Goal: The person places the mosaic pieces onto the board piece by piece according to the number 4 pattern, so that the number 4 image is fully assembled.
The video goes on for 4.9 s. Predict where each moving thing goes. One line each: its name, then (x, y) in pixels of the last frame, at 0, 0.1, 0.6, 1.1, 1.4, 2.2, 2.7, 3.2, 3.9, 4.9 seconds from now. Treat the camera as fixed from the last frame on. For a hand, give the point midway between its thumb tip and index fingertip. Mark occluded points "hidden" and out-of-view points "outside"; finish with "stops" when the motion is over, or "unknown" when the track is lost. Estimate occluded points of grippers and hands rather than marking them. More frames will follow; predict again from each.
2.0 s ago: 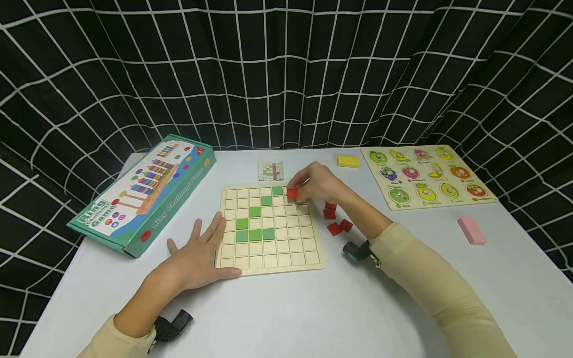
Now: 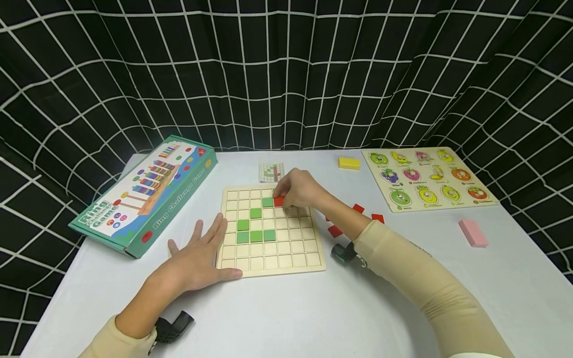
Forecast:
red square mosaic tile: (332, 207) (332, 207) (332, 207) (332, 207) (332, 207) (332, 205) (331, 202) (324, 201) (311, 201) (291, 206)
right hand: (286, 203) (286, 203) (297, 196) (323, 199) (332, 202) (339, 207) (338, 203) (330, 201) (318, 203) (297, 209)

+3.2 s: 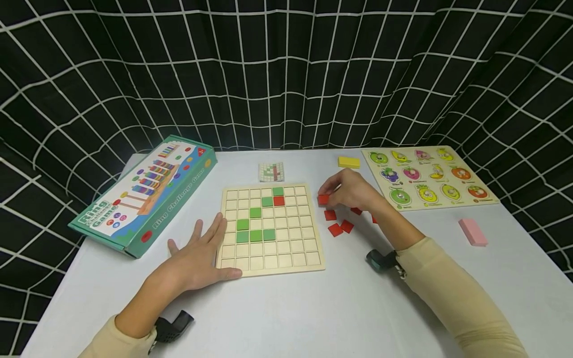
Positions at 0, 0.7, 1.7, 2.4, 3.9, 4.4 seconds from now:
red square mosaic tile: (323, 200) (310, 200) (290, 206) (281, 210) stops
right hand: (330, 200) (317, 203) (297, 208) (289, 210) (291, 207) (305, 203)

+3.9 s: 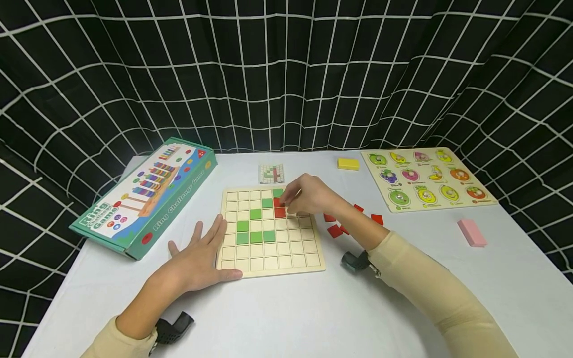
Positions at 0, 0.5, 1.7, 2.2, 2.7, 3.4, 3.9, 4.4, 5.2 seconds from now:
red square mosaic tile: (329, 218) (329, 218) (329, 218) (330, 216) (330, 216) (327, 211) (322, 208) (307, 209) (288, 221)
right hand: (291, 209) (304, 204) (336, 211) (337, 216) (338, 219) (335, 213) (329, 210) (314, 211) (295, 222)

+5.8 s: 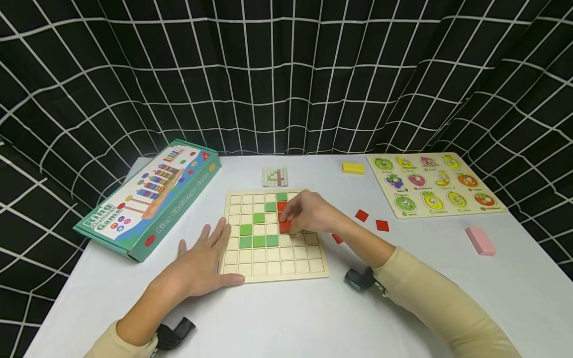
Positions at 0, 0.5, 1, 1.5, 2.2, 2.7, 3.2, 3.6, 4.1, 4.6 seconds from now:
right hand: (294, 228) (293, 229) (294, 230) (293, 229) (317, 218) (337, 228) (345, 239) stops

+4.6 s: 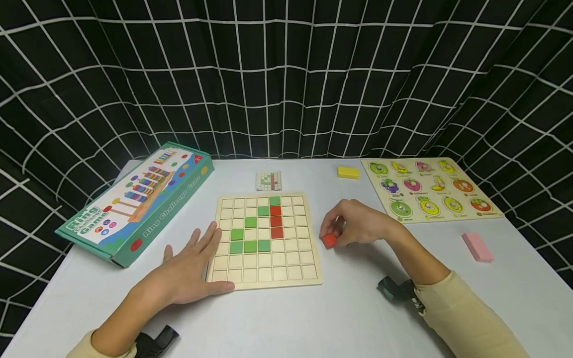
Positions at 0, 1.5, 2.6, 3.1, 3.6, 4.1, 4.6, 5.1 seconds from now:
red square mosaic tile: (329, 240) (299, 238) (280, 245) stops
right hand: (336, 243) (305, 242) (287, 248) (285, 249) (284, 249) (291, 242) (319, 226) (346, 235)

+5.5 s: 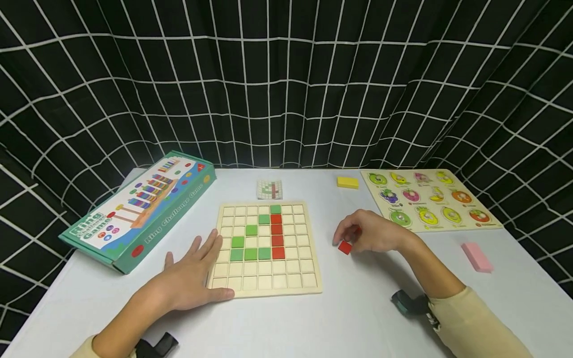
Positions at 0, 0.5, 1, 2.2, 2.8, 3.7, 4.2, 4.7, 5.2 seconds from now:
red square mosaic tile: (345, 248) (345, 248) (342, 246) (334, 237) (314, 247) (287, 261) (280, 266) stops
right hand: (351, 248) (351, 249) (349, 249) (340, 239) (321, 251) (294, 266) (286, 270) (285, 271) (289, 265)

